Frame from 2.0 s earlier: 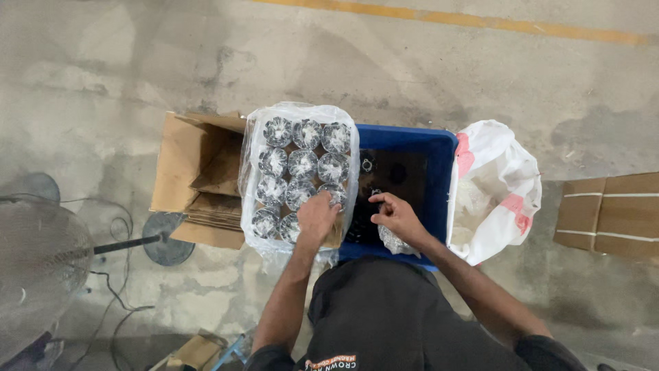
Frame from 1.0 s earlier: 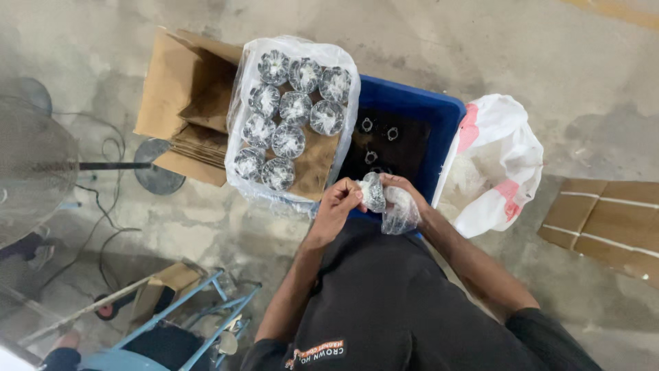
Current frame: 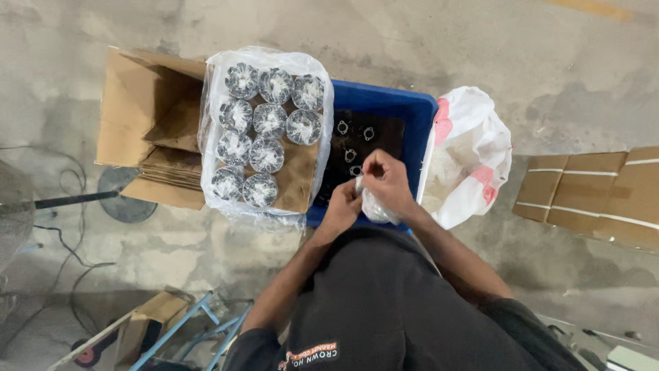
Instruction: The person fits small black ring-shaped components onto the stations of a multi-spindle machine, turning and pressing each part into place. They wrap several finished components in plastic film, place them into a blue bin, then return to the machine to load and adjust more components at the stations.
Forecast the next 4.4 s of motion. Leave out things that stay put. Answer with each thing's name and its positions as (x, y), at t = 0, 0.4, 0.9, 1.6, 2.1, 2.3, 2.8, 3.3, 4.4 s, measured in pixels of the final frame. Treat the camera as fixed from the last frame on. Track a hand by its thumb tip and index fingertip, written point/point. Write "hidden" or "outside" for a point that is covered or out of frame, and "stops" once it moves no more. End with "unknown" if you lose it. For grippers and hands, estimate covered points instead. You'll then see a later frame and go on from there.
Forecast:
black ring component in plastic film: (356, 192) (347, 171) hidden hidden hidden hidden hidden hidden hidden
black ring component in plastic film: (303, 127) (303, 127) (302, 123) (353, 190) hidden hidden hidden hidden hidden
black ring component in plastic film: (307, 92) (307, 92) (307, 92) (307, 92) (307, 92) (304, 84) (293, 89) (344, 171) hidden
bunch of clear plastic wrappers: (378, 207) (361, 179) (316, 156) (382, 209) (344, 155) (348, 114) (329, 113) (386, 189) (348, 177)
left hand: (374, 189)/(375, 180) (355, 172)/(354, 161) (280, 154)/(302, 153) (338, 168)/(344, 178) (339, 136)/(346, 132) (309, 135)/(313, 129) (290, 108)/(306, 105) (338, 142)/(356, 147) (347, 159)/(354, 159)
right hand: (366, 177)/(368, 175) (348, 150)/(350, 143) (299, 138)/(301, 133) (365, 176)/(364, 180) (322, 117)/(321, 106) (309, 85)/(305, 81) (300, 97)/(307, 88) (376, 158)/(367, 156) (315, 142)/(308, 130)

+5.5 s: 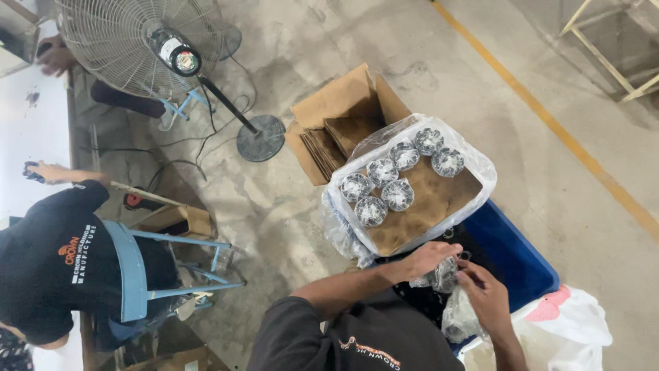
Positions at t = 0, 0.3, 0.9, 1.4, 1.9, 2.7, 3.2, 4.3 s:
black ring component in plastic film: (443, 274) (433, 287) hidden hidden hidden hidden hidden hidden
black ring component in plastic film: (447, 162) (447, 162) (447, 162) (447, 165) (445, 237) (440, 294) hidden hidden
bunch of clear plastic wrappers: (461, 314) (453, 315) (449, 263) (497, 182) (445, 296) (465, 329) (470, 304) (444, 218)
left hand: (460, 246)/(459, 260) (458, 264)/(447, 275) (454, 262)/(463, 261) (411, 217)/(418, 219) (438, 219)/(448, 223) (452, 280)/(449, 277) (450, 286)/(454, 283) (392, 199)/(408, 209)
right hand: (458, 276)/(459, 264) (444, 285)/(449, 277) (458, 230)/(454, 231) (448, 169)/(451, 167) (434, 266)/(437, 261) (463, 290)/(459, 277) (477, 274)/(476, 273) (395, 200)/(404, 195)

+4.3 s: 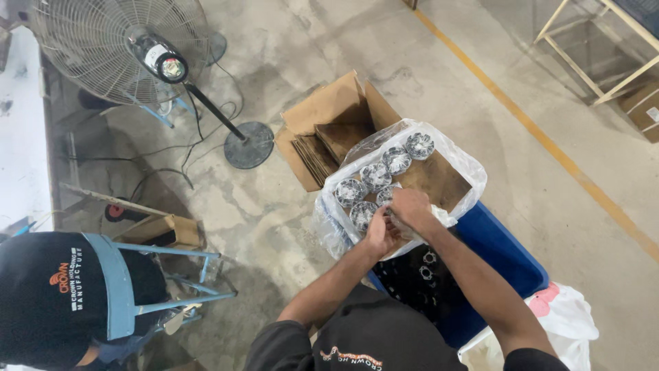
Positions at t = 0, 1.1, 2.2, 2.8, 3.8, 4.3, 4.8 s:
black ring component in plastic film: (389, 199) (439, 277) hidden hidden hidden hidden hidden
bunch of clear plastic wrappers: (437, 218) (464, 319) (481, 313) (518, 361) hidden hidden hidden
left hand: (386, 201)/(402, 210) (451, 255)/(451, 258) (467, 321)/(478, 312) (415, 259)/(418, 259) (442, 282)/(442, 260) (441, 269)/(442, 254) (466, 244)/(470, 237)
right hand: (389, 203)/(398, 198) (463, 276)/(455, 271) (493, 328)/(501, 325) outside/(539, 370) (448, 294)/(452, 295) (460, 275)/(477, 278) (475, 268)/(498, 253)

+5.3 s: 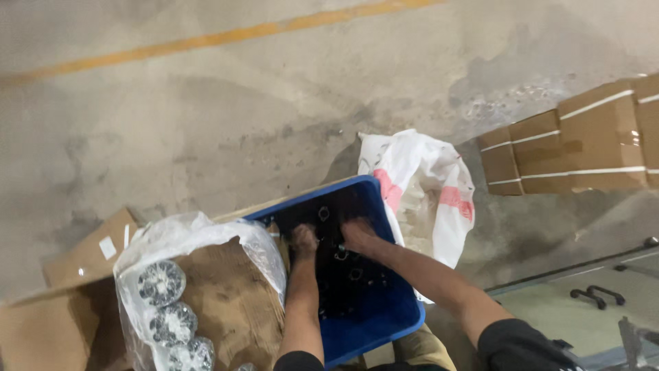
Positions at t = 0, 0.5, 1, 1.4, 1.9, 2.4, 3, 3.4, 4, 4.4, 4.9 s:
left hand: (318, 227)/(314, 220) (336, 237)/(339, 234) (474, 340)/(482, 340) outside outside outside outside outside outside outside outside
right hand: (339, 242)/(343, 225) (440, 328)/(424, 310) outside outside outside outside outside outside outside outside outside

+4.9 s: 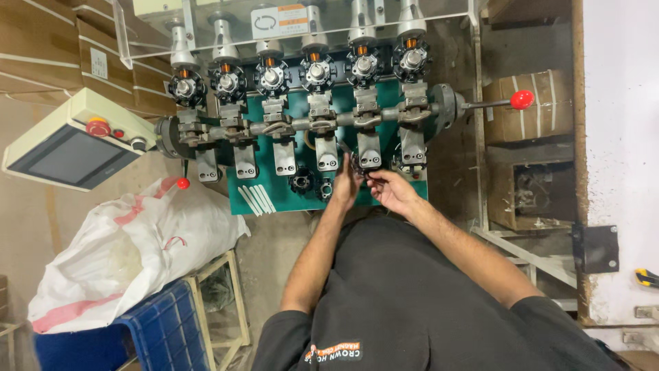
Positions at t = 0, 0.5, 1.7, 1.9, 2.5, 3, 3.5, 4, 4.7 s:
black ring component: (325, 190) (325, 190) (331, 167) (331, 166) (338, 171) (328, 166) stops
black ring component: hidden hidden hidden hidden hidden hidden hidden (327, 193) (334, 181)
left hand: (346, 152)/(361, 150) (362, 145)/(383, 151) (319, 144)/(344, 145) (320, 144)/(346, 146) (347, 177)/(349, 170) (302, 171)/(293, 173) (284, 151)/(310, 153) (311, 177)/(312, 168) (344, 189)/(341, 164)
right hand: (374, 175)/(372, 176) (375, 182)/(370, 178) (337, 175)/(334, 175) (338, 176)/(335, 176) (345, 194)/(340, 191) (313, 195)/(314, 190) (304, 184)/(303, 183) (337, 223)/(333, 221) (332, 187)/(326, 191)

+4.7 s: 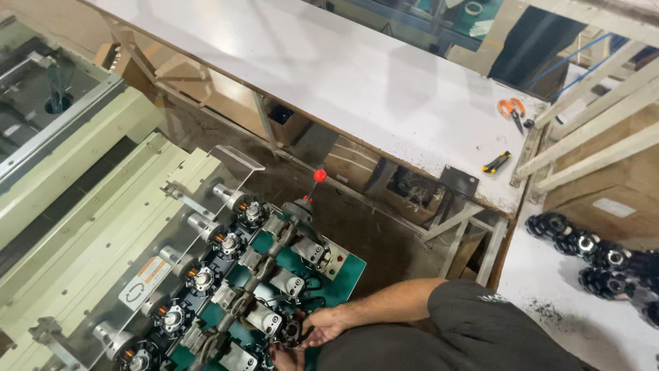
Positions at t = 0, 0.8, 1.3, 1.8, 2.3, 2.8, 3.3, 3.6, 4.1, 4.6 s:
black ring component: (291, 330) outside outside outside outside stops
black ring component: hidden hidden hidden (261, 368) (278, 357) outside outside outside stops
left hand: (307, 326)/(286, 313) (242, 356)/(257, 342) outside outside/(241, 370) (298, 358)/(269, 340) outside outside outside outside outside
right hand: (295, 336)/(295, 345) outside outside outside (295, 359)/(285, 353) outside outside outside outside (288, 286)/(272, 289)

